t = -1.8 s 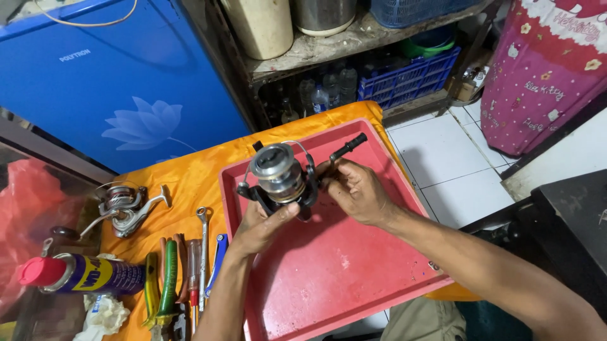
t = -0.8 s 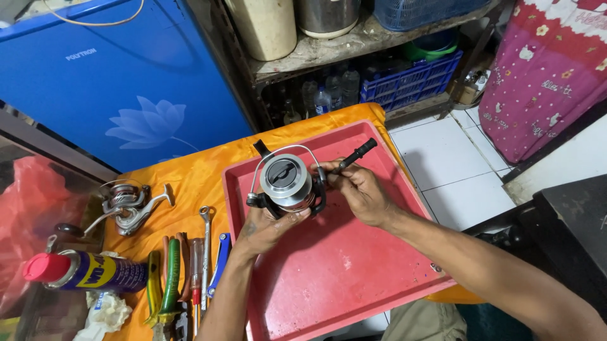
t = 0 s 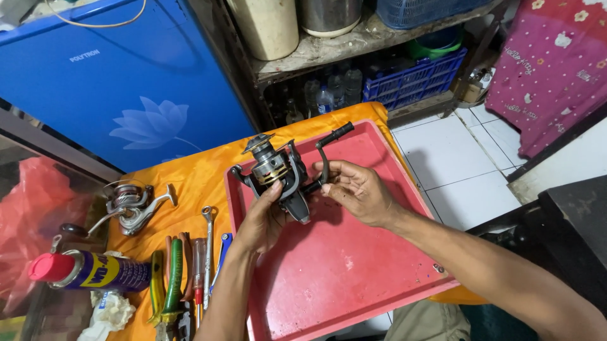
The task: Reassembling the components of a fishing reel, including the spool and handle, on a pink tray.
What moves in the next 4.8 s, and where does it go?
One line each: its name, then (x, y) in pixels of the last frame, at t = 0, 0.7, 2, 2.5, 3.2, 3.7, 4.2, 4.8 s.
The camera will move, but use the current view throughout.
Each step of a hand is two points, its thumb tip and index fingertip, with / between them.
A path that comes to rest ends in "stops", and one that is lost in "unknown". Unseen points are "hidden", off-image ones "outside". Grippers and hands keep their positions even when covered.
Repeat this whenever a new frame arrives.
black and silver spinning fishing reel: (279, 178) (279, 178) (280, 174) (296, 177) (276, 174) (273, 184) (286, 188) (305, 173)
left hand: (283, 184)/(300, 182) (280, 181)/(301, 181) (268, 176)/(300, 177) (302, 192)/(312, 182) (257, 173)/(289, 174) (254, 175)/(294, 188) (266, 178)/(303, 195) (259, 182)/(282, 171)
right hand: (323, 187)/(314, 165) (334, 169)/(318, 167) (329, 181)/(334, 187) (313, 205)/(328, 200) (345, 176)/(350, 182) (314, 196)/(323, 158) (337, 197)/(327, 209) (326, 245)/(332, 241)

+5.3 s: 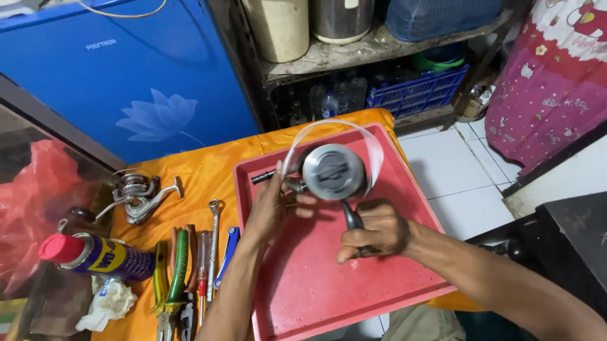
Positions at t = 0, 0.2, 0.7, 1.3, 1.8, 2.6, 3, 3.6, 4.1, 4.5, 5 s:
black and silver spinning fishing reel: (333, 177) (360, 161) (331, 180) (342, 181) (302, 188) (295, 180) (275, 177) (275, 179) (309, 191) (329, 165) (335, 163)
left hand: (292, 160)/(304, 179) (301, 172)/(298, 175) (274, 182)/(275, 176) (272, 194)/(296, 198) (280, 182)/(305, 169) (302, 195)/(294, 184) (278, 184)/(283, 186) (278, 177)/(290, 180) (322, 189)/(321, 187) (293, 183)/(286, 159) (282, 167)/(280, 167)
right hand: (341, 253)/(345, 244) (349, 242)/(356, 234) (336, 254)/(347, 244) (362, 263)/(363, 255) (357, 188)/(352, 182) (336, 192)/(343, 168) (367, 174)/(346, 171) (368, 160)/(349, 151) (362, 176)/(362, 201) (361, 186)/(358, 209) (362, 183)/(362, 211)

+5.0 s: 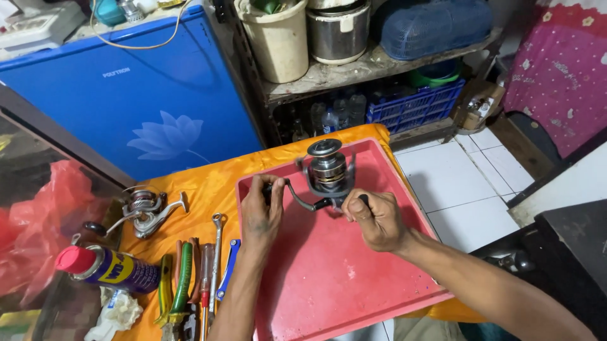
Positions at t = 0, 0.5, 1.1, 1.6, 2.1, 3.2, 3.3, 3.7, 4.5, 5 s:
black and silver spinning fishing reel: (329, 176) (331, 179) (347, 160) (345, 164) (330, 177) (326, 177) (332, 174) (328, 181) (326, 175) (305, 193)
left hand: (280, 180)/(278, 181) (295, 223)/(294, 226) (308, 229)/(304, 226) (313, 215)/(310, 228) (291, 187)/(294, 200) (287, 186)/(289, 192) (297, 195)/(296, 205) (279, 186)/(283, 199) (296, 211)/(287, 192) (291, 194)/(294, 168)
right hand: (352, 194)/(355, 221) (350, 209)/(354, 227) (356, 231)/(361, 231) (355, 237)/(361, 232) (352, 243)/(357, 240) (354, 236)/(357, 238) (358, 233)/(360, 236) (343, 232)/(349, 236) (337, 211)/(341, 221) (334, 249)/(337, 246)

